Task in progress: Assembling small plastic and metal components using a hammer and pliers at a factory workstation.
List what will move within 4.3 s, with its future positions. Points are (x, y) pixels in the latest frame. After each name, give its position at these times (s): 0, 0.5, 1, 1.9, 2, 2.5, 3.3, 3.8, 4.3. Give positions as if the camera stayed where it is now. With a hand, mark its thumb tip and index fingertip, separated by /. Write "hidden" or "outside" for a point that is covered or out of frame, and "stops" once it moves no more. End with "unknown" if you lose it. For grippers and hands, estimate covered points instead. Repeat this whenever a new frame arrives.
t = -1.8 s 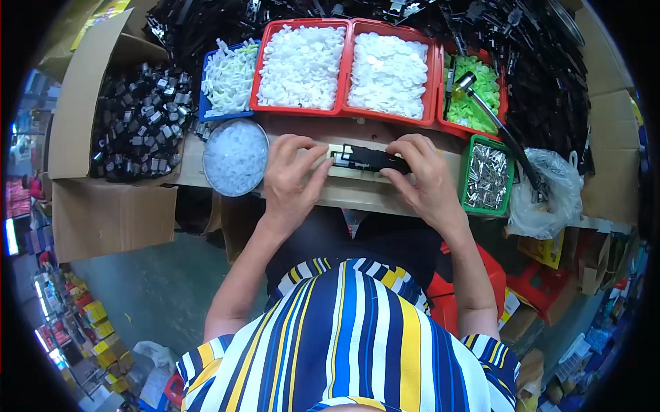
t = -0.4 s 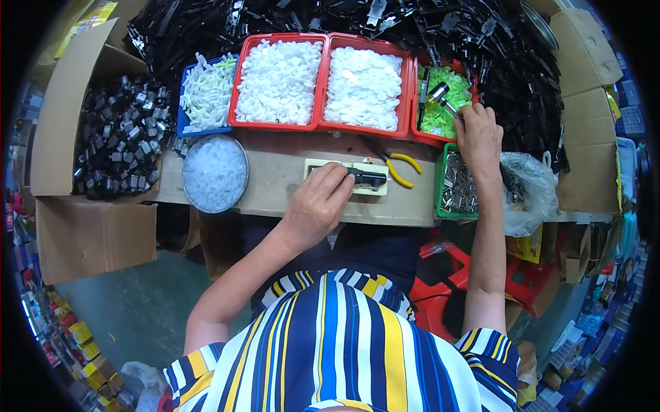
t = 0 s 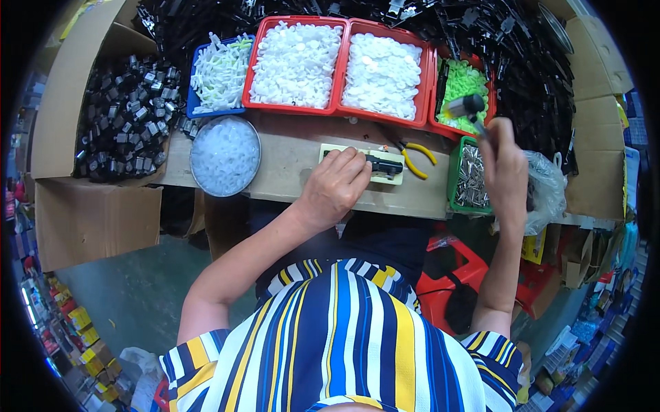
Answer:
small hammer with black handle: (494, 147) (473, 209) (427, 202) (404, 182) (403, 184) (403, 192) (411, 187) (462, 191) (496, 130)
assembled black plastic gearbox: (371, 164) (371, 163) (371, 163) (360, 159) (359, 160) (358, 161) (361, 159) (371, 162) (375, 157)
left hand: (358, 178)/(367, 164) (358, 178)/(366, 164) (362, 181)/(367, 166) (361, 196)/(367, 175) (363, 195)/(367, 177) (340, 193)/(345, 175) (351, 185)/(355, 174) (362, 175)/(367, 163) (369, 168)/(377, 143)
right hand: (482, 139)/(489, 131) (446, 193)/(457, 159) (422, 194)/(419, 163) (394, 171)/(384, 133) (386, 169)/(383, 129) (393, 182)/(393, 159) (400, 174)/(405, 166) (449, 175)/(456, 174) (483, 112)/(487, 103)

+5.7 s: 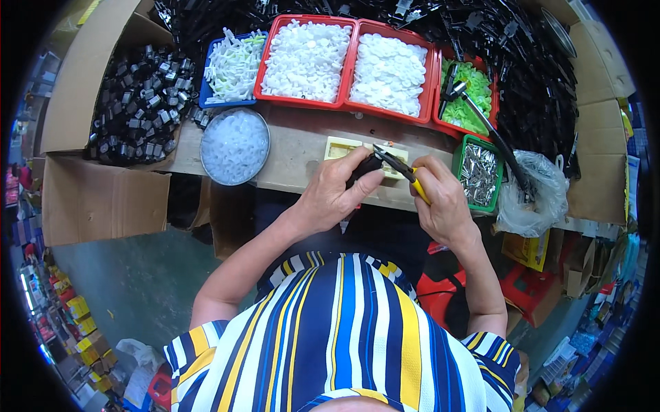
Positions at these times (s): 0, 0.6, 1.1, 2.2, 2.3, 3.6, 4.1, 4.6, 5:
yellow-handled pliers: (406, 171) (405, 188) (409, 145) (370, 177) (369, 179) (407, 141) stops
assembled black plastic gearbox: (362, 171) (349, 203) (370, 173) (345, 157) (345, 157) hidden hidden hidden hidden
left hand: (378, 175)/(371, 168) (362, 164)/(357, 205) (363, 120)/(386, 153) (311, 112)/(344, 133) (308, 112)/(342, 134) (297, 205)/(292, 197) (284, 198)/(280, 192) (200, 137)/(195, 136) (131, 86)/(127, 76)
right hand: (418, 192)/(414, 180) (413, 207)/(412, 200) (408, 157)/(395, 162) (356, 209)/(373, 185) (355, 210)/(371, 187) outside outside (380, 141)/(381, 133) (381, 141)/(376, 135)

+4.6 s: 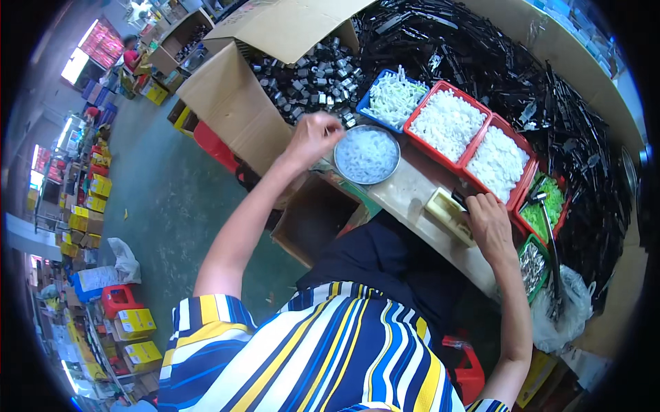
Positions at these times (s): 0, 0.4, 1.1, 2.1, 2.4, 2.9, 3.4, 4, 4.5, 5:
long black plastic housing half: (463, 203) (458, 202) (450, 207) (454, 198) (454, 198) (454, 198) (452, 206) (456, 211) (459, 217) (459, 217)
small silver and black motor: hidden hidden hidden (455, 185) (452, 188) (445, 207) stops
left hand: (344, 133)/(339, 130) (307, 58)/(307, 49) (290, 53)/(284, 51) (446, 182)/(451, 168) (441, 188)/(446, 178) (444, 202)/(452, 179) (433, 205)/(435, 194) (436, 204)/(434, 194) (389, 110)/(385, 107) (396, 105)/(392, 100)
right hand: (469, 213)/(472, 207) (468, 214)/(467, 208) (452, 227)/(451, 218) (452, 197)/(459, 186) (448, 200)/(457, 192) (446, 218)/(453, 200) (443, 214)/(451, 203) (464, 227)/(472, 217) (529, 272)/(531, 270) (533, 275)/(535, 276)

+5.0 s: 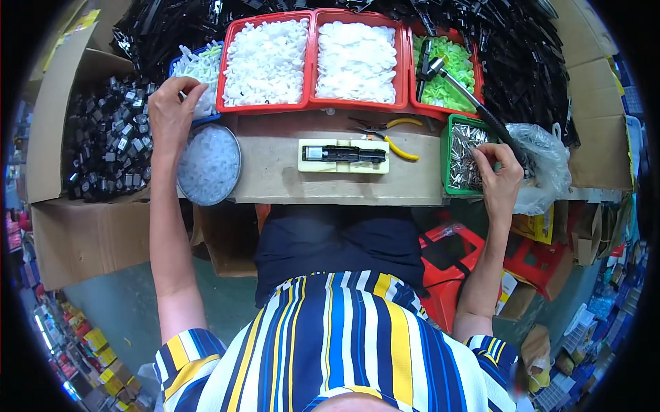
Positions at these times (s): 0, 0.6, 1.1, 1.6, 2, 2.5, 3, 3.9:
slim white plastic lever: hidden (341, 151) (310, 139) hidden hidden hidden hidden hidden
thin metal pin: hidden (362, 157) (367, 151) (378, 158) (381, 162) (388, 161) (342, 132) (351, 142)
left hand: (202, 86)/(196, 85) (314, 143)/(323, 144) (303, 140)/(302, 139) (194, 84)/(190, 86) (230, 84)/(232, 78) (267, 76)/(267, 71) (327, 131)/(333, 126) (336, 143)/(340, 135)
right hand: (479, 152)/(482, 151) (366, 148)/(368, 142) (371, 150)/(374, 147) (385, 156)/(388, 155) (385, 158)/(388, 157) (391, 159)/(394, 156) (343, 136)/(349, 130) (351, 149)/(358, 135)

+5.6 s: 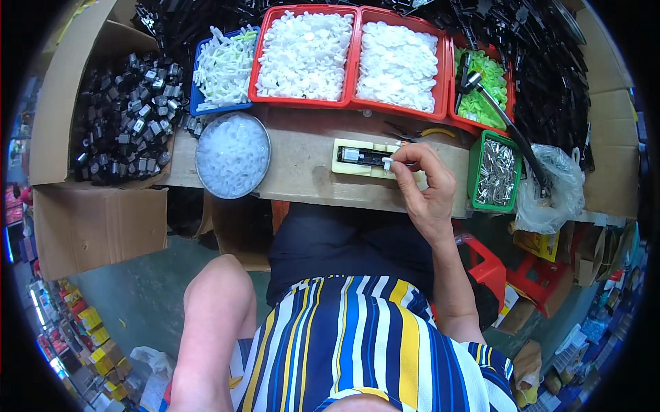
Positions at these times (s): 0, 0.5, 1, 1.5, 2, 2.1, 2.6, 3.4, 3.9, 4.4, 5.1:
small white plastic gear: (387, 163) (386, 162) (393, 160) (377, 161) (374, 163) (376, 159) (361, 156) hidden hidden hidden hidden
round white plastic gear: hidden hidden hidden hidden hidden hidden hidden hidden hidden (415, 119) (423, 149)
thin metal pin: hidden hidden hidden hidden hidden hidden hidden hidden hidden (445, 149) (426, 153)
right hand: (397, 163)/(400, 160) (395, 164)/(398, 161) (401, 161)/(404, 155) (386, 163)/(387, 154) (384, 165)/(384, 156) (384, 161)/(385, 152) (380, 158)/(381, 150) (500, 174)/(503, 168) (501, 171)/(505, 167) (453, 153)/(455, 143) (429, 159)/(432, 152)

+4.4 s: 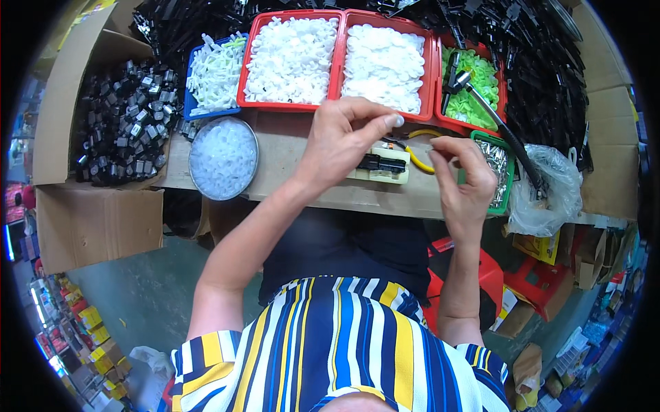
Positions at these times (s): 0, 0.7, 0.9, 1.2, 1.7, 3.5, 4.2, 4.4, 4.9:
round white plastic gear: (397, 121) (405, 151) (400, 160) (393, 167) (380, 157) hidden hidden hidden hidden
thin metal pin: (429, 150) (409, 155) (404, 165) (397, 168) hidden hidden hidden hidden hidden
thin metal pin: hidden hidden hidden hidden hidden hidden (489, 169) (488, 169) (432, 150)
left hand: (392, 121)/(394, 118) (399, 159)/(400, 148) (393, 161)/(394, 156) (386, 168)/(388, 162) (375, 161)/(375, 160) (374, 167)/(379, 155) (461, 105)/(454, 103) (461, 103)/(459, 102) (426, 137)/(421, 138)
right hand: (438, 154)/(439, 144) (412, 160)/(415, 153) (408, 165)/(411, 159) (395, 171)/(401, 165) (386, 167)/(391, 161) (487, 169)/(493, 161) (493, 174)/(496, 170) (490, 173)/(495, 169) (438, 157)/(443, 150)

